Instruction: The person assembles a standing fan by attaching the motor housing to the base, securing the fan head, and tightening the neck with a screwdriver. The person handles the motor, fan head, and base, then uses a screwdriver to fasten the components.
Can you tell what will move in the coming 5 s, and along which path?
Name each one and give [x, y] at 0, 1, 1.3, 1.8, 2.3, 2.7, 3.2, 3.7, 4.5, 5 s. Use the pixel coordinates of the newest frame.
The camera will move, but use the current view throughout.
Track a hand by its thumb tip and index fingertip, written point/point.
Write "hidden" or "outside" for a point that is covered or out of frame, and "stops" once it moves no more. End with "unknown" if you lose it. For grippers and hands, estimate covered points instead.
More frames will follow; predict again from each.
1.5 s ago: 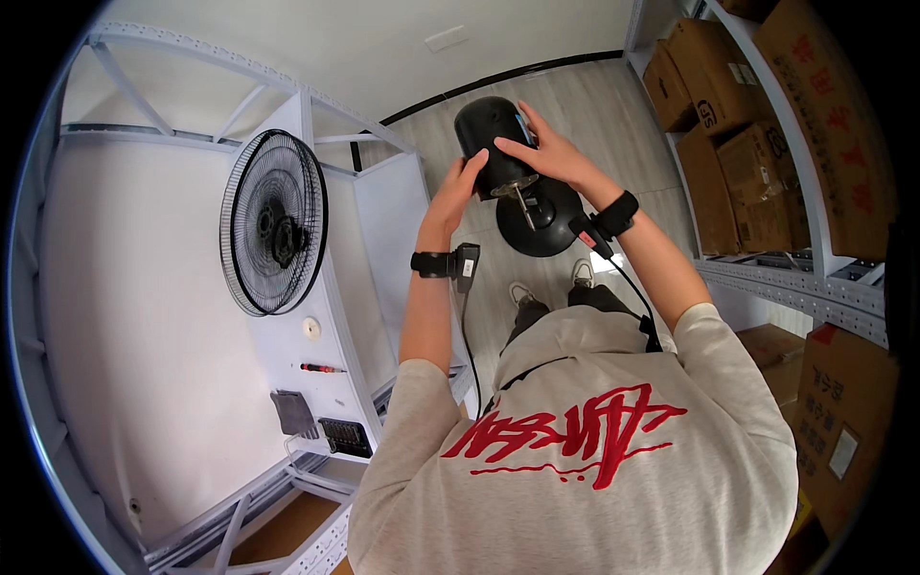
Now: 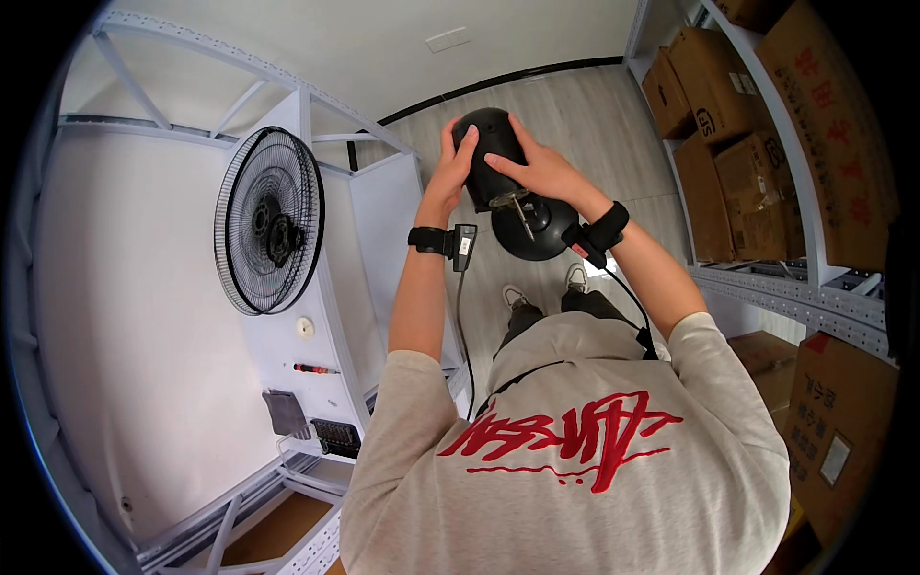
round black motor cover: [283, 237] [283, 237] [283, 237] [280, 237] [279, 231] [345, 198] [564, 243] [534, 239] [522, 228] [522, 208]
left hand: [471, 125]/[462, 119] [477, 160]/[462, 148] [456, 180]/[442, 163] [301, 237]/[282, 250] [300, 235]/[273, 249] [350, 247]/[342, 201] [534, 279]/[549, 243] [522, 258]/[530, 246] [515, 236]/[519, 223] [514, 224]/[521, 222]
right hand: [490, 158]/[512, 119] [511, 156]/[539, 131] [536, 126]/[558, 103] [539, 102]/[549, 77] [563, 125]/[574, 99] [520, 149]/[519, 104] [577, 239]/[561, 199] [553, 240]/[555, 200] [547, 231]/[553, 193] [546, 214]/[550, 183]

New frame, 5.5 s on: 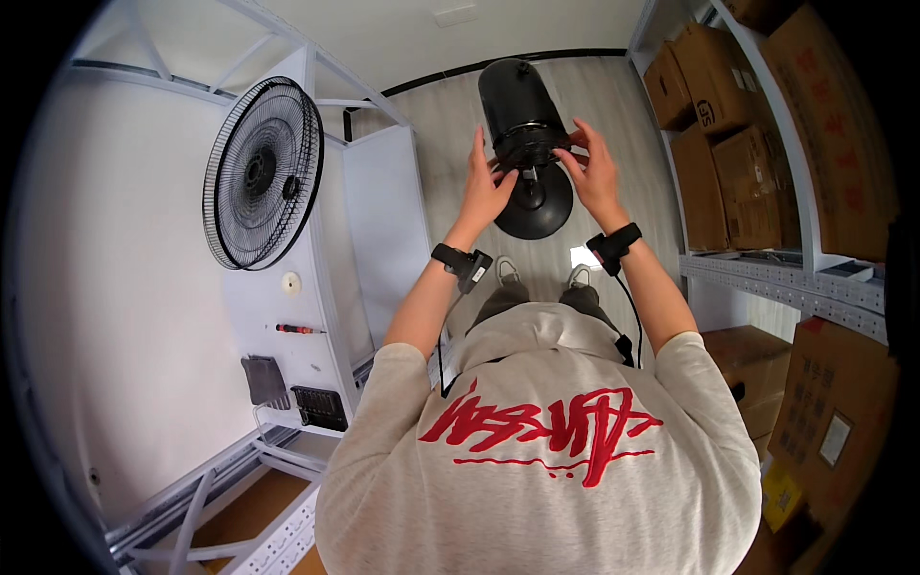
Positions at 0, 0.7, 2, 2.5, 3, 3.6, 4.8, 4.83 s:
black standing fan motor head: [517, 101] [518, 101] [517, 98] [515, 100] [523, 117] hidden [502, 94] [501, 91]
round black motor cover: [529, 148] [528, 149] [528, 146] [527, 145] [533, 147] [523, 131] [508, 134] [509, 131]
left hand: [513, 168]/[486, 129] [505, 164]/[491, 124] [500, 161]/[500, 127] [494, 160]/[511, 125] [505, 157]/[507, 128] [492, 142]/[482, 115] [481, 146]/[469, 115] [480, 143]/[470, 114]
right hand: [559, 150]/[571, 122] [556, 157]/[562, 133] [558, 152]/[560, 126] [554, 150]/[557, 127] [563, 148]/[566, 123] [553, 133]/[559, 108] [536, 135]/[541, 113] [537, 132]/[542, 111]

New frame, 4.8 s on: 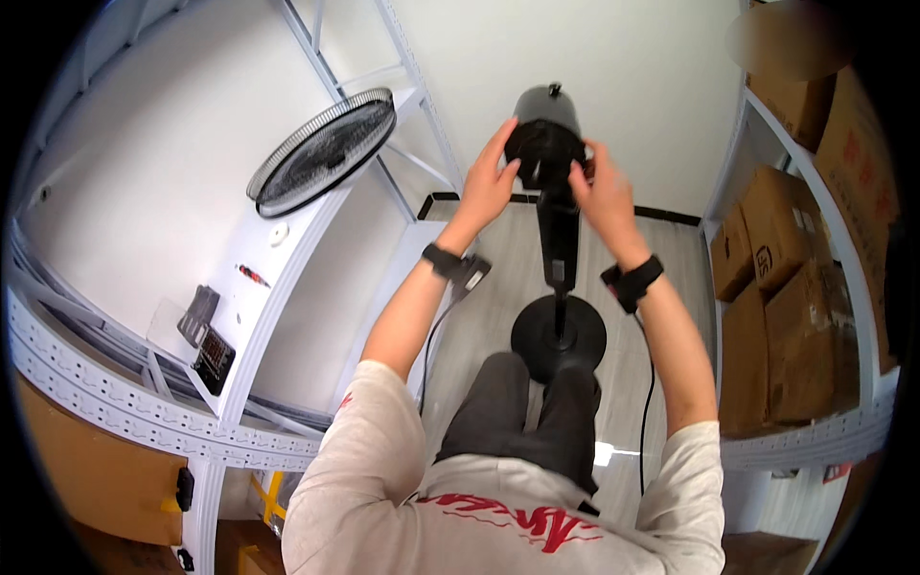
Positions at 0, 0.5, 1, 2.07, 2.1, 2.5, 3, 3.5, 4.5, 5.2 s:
round black motor cover: [545, 152] [566, 143] [550, 157] [563, 158] [560, 161] [558, 153] [560, 143] [560, 143] [558, 147] [558, 151]
left hand: [514, 158]/[510, 115] [551, 169]/[527, 119] [535, 184]/[516, 148] [538, 191]/[533, 178] [536, 194]/[531, 181] [536, 180]/[529, 167] [539, 176]/[532, 168] [540, 179]/[536, 167] [535, 174]/[532, 169] [537, 182]/[517, 153]
right hand: [574, 165]/[584, 144] [589, 163]/[606, 132] [569, 186]/[591, 150] [574, 184]/[601, 139] [573, 185]/[601, 141] [574, 183]/[598, 144] [577, 176]/[599, 147] [579, 180]/[598, 156] [571, 183]/[579, 176] [570, 186]/[580, 175]

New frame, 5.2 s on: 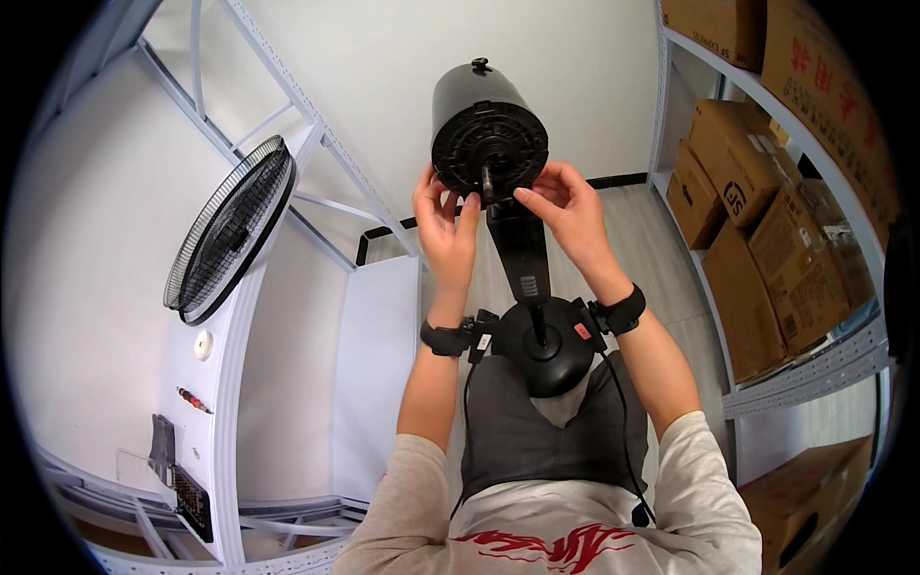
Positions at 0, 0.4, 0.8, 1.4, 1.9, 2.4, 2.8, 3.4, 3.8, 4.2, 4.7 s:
left hand: [475, 198]/[438, 168] [459, 144]/[422, 90] [453, 134]/[440, 97] [466, 145]/[441, 97] [463, 148]/[437, 98] [451, 125]/[449, 91] [432, 124]/[435, 93] [436, 122]/[431, 95] [464, 170]/[432, 129] [479, 186]/[460, 161] [484, 188]/[475, 169]
right hand: [518, 191]/[526, 173] [515, 193]/[520, 174] [508, 198]/[523, 165] [529, 157]/[540, 116] [530, 143]/[532, 111] [538, 124]/[533, 107] [531, 126]/[530, 109] [529, 121]/[527, 111] [530, 146]/[537, 117] [522, 173]/[527, 174] [522, 182]/[532, 177]

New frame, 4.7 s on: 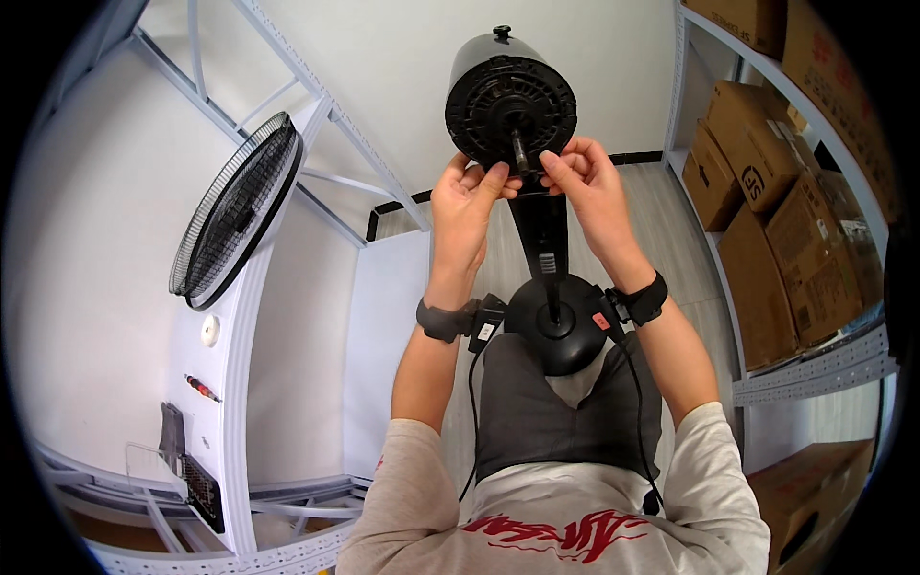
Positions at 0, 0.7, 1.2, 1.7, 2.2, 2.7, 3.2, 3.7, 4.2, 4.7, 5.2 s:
black standing fan motor head: [503, 55] [500, 58] [516, 63] [518, 67] [514, 66] [516, 62] [511, 64] [504, 60] stops
round black motor cover: [510, 114] [490, 118] [497, 122] [496, 124] [499, 126] [508, 125] [511, 126] [508, 122] [511, 124] stops
left hand: [505, 162]/[494, 142] [467, 123]/[412, 48] [473, 85]/[476, 56] [474, 88]/[474, 58] [484, 95]/[483, 59] [484, 89]/[480, 55] [484, 90]/[477, 55] [431, 108]/[453, 68] [431, 93]/[463, 71] [454, 76]/[465, 65] [457, 66]/[470, 64]
right hand: [545, 156]/[554, 152] [532, 158]/[546, 152] [526, 164]/[535, 194] [527, 174]/[537, 191] [527, 172]/[546, 138] [546, 117]/[549, 85] [541, 89]/[534, 68] [551, 69]/[541, 66] [542, 52]/[527, 54] stops

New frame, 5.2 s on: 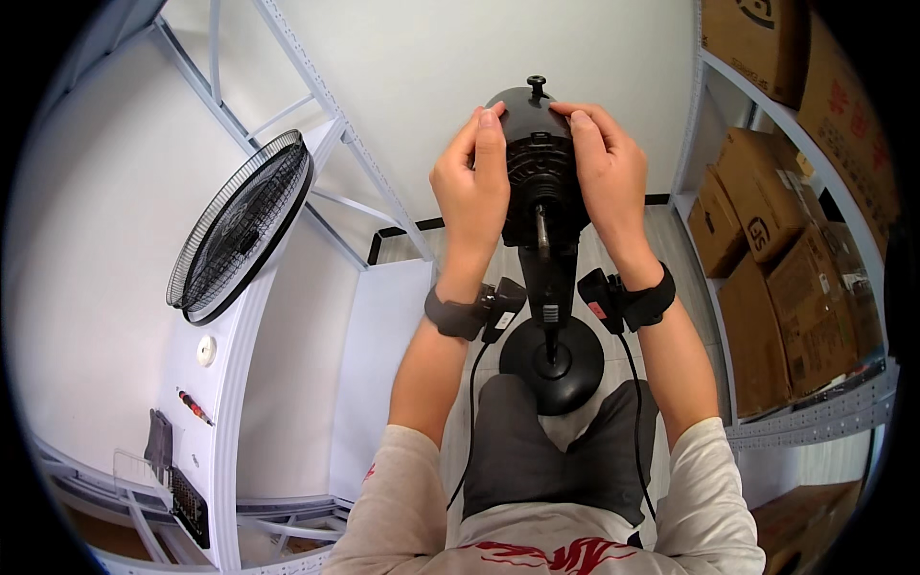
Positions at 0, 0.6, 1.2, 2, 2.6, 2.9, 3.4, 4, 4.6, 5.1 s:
left hand: [486, 114]/[498, 109] [471, 135]/[488, 104] [489, 140]/[485, 105] [514, 187]/[469, 136] [492, 181]/[467, 135] [489, 167]/[472, 125] [481, 188]/[451, 145] [324, 339]/[321, 307] [224, 437]/[203, 421] [212, 417]/[189, 400]
right hand: [574, 111]/[559, 109] [620, 137]/[571, 120] [615, 137]/[574, 121] [619, 148]/[572, 124] [613, 147]/[574, 123] [586, 146]/[576, 119] [612, 185]/[613, 157] [323, 307]/[312, 289] [215, 404]/[222, 392] [205, 412]/[202, 406]

